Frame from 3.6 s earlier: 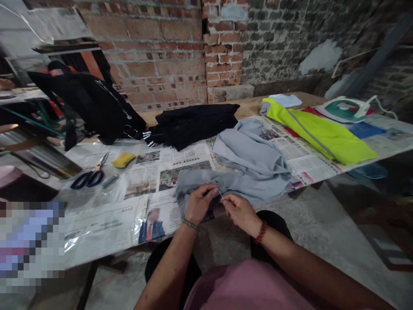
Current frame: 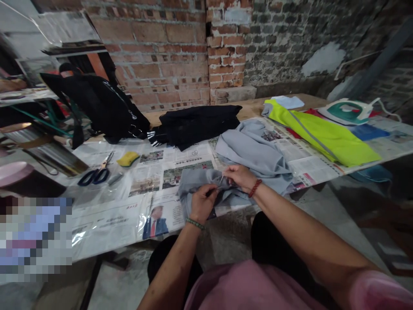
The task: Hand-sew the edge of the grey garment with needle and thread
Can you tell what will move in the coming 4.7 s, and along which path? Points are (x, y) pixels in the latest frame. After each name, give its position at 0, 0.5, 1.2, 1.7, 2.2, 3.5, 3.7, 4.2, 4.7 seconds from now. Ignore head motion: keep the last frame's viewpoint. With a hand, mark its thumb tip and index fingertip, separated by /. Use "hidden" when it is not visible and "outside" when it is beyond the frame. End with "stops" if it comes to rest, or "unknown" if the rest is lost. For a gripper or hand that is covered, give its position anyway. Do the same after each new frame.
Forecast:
grey garment: (247, 165) (248, 180) (248, 170) stops
sewing needle with thread: (223, 175) (223, 154) (261, 101) (272, 93) (254, 111) (218, 189) (216, 192) (213, 189) (216, 194)
left hand: (217, 191)/(219, 189) (218, 191)/(220, 189) (218, 191)/(219, 189) (218, 192)/(219, 189) (218, 192)/(220, 189) (215, 201)/(217, 199) (214, 201)/(217, 200) (213, 200)/(215, 199) (212, 195)/(213, 200)
right hand: (224, 171)/(226, 174) (224, 156)/(223, 155) (257, 106)/(258, 106) (273, 93)/(274, 93) (253, 114)/(255, 116) (225, 189)/(220, 192) (224, 192)/(220, 195) (217, 191)/(205, 185) (226, 195)/(220, 193)

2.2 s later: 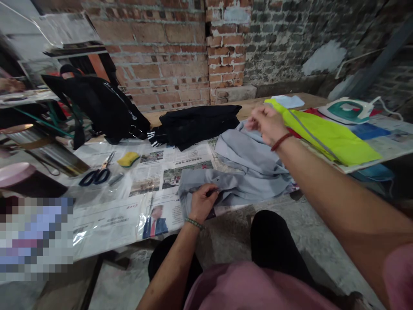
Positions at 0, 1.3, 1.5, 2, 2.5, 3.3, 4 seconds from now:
sewing needle with thread: (252, 112) (217, 189) (215, 192) (212, 189) (215, 195) (210, 196) (227, 121)
left hand: (217, 192)/(218, 189) (214, 201)/(216, 199) (213, 201)/(216, 200) (211, 200)/(214, 199) (211, 195)/(212, 200) (210, 196)/(211, 203) (210, 196)/(210, 203)
right hand: (252, 115)/(253, 117) (224, 189)/(219, 192) (223, 193)/(218, 195) (216, 191)/(203, 186) (225, 195)/(218, 193) (213, 198)/(211, 199) (227, 123)/(227, 124)

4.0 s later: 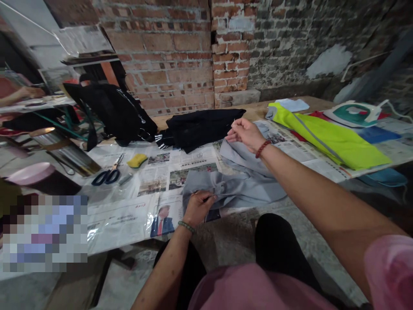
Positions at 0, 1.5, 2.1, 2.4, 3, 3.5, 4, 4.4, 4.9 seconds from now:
grey garment: (252, 171) (251, 167) (251, 172) (251, 171) (250, 171) (249, 170) (249, 169) (250, 168) (249, 180)
sewing needle with thread: (232, 124) (233, 176) (217, 201) (217, 201) (214, 200) (213, 182) (213, 189) (218, 176) (212, 157)
left hand: (216, 196)/(216, 204) (211, 198)/(213, 196) (212, 197)/(213, 197) (211, 197)/(213, 196) (212, 199)/(215, 199) (208, 199)/(212, 198) stops
right hand: (232, 126)/(233, 127) (233, 177)/(231, 178) (220, 205)/(218, 208) (220, 207)/(218, 210) (218, 203)/(214, 203) (217, 184)/(211, 183) (215, 190)/(214, 192) (218, 176)/(219, 179) (213, 159)/(212, 158)

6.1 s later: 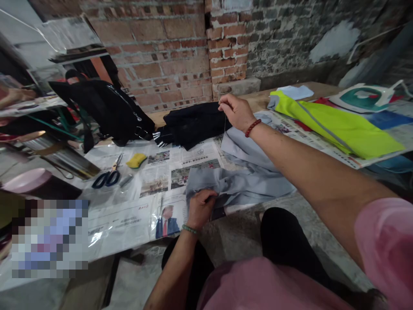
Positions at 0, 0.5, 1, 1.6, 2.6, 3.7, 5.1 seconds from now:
grey garment: (254, 164) (255, 163) (255, 164) (255, 165) (255, 164) (255, 165) (253, 173)
sewing needle with thread: (219, 103) (225, 171) (219, 191) (219, 193) (216, 195) (214, 196) (223, 134)
right hand: (221, 104)/(219, 106) (226, 173)/(224, 174) (226, 192)/(219, 193) (228, 194)/(219, 197) (225, 198)/(217, 195) (218, 200)/(215, 199) (222, 137)/(224, 137)

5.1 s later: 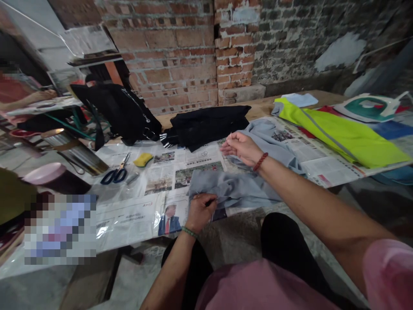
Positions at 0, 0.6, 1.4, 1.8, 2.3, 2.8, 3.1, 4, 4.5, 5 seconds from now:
grey garment: (256, 177) (257, 170) (254, 184) (257, 171) (258, 171) (259, 171) (258, 171) (258, 171) (257, 160) (256, 181)
sewing needle with thread: (228, 138) (239, 107) (235, 148) (221, 204) (218, 201) (224, 196) (216, 191) (217, 180) (215, 168) (225, 148)
right hand: (226, 140)/(229, 141) (237, 108)/(239, 109) (238, 151)/(235, 150) (223, 210)/(222, 214) (221, 205)/(219, 210) (228, 194)/(225, 198) (218, 191)/(217, 195) (218, 181)/(218, 182) (216, 172)/(216, 173) (226, 150)/(223, 152)

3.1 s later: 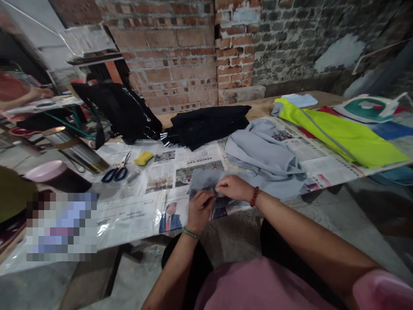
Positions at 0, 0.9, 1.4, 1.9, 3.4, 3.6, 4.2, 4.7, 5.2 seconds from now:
grey garment: (257, 170) (258, 170) (256, 159) (255, 180) (257, 170) (252, 178) (258, 166) (256, 170) (256, 170)
sewing needle with thread: (216, 189) (217, 179) (215, 166) (225, 146) (239, 107) (227, 143) (231, 173) (218, 193) (215, 194)
left hand: (214, 198)/(217, 198) (213, 197)/(214, 197) (213, 197)/(215, 197) (214, 197)/(215, 198) (214, 198)/(215, 198) (214, 198)/(216, 198) (214, 204)/(218, 204) stops
right hand: (218, 189)/(217, 193) (217, 179)/(218, 180) (216, 170)/(216, 171) (226, 149)/(223, 150) (240, 107)/(239, 108) (228, 145)/(228, 147) (233, 175)/(230, 175) (226, 195)/(220, 196) (222, 197)/(218, 199)

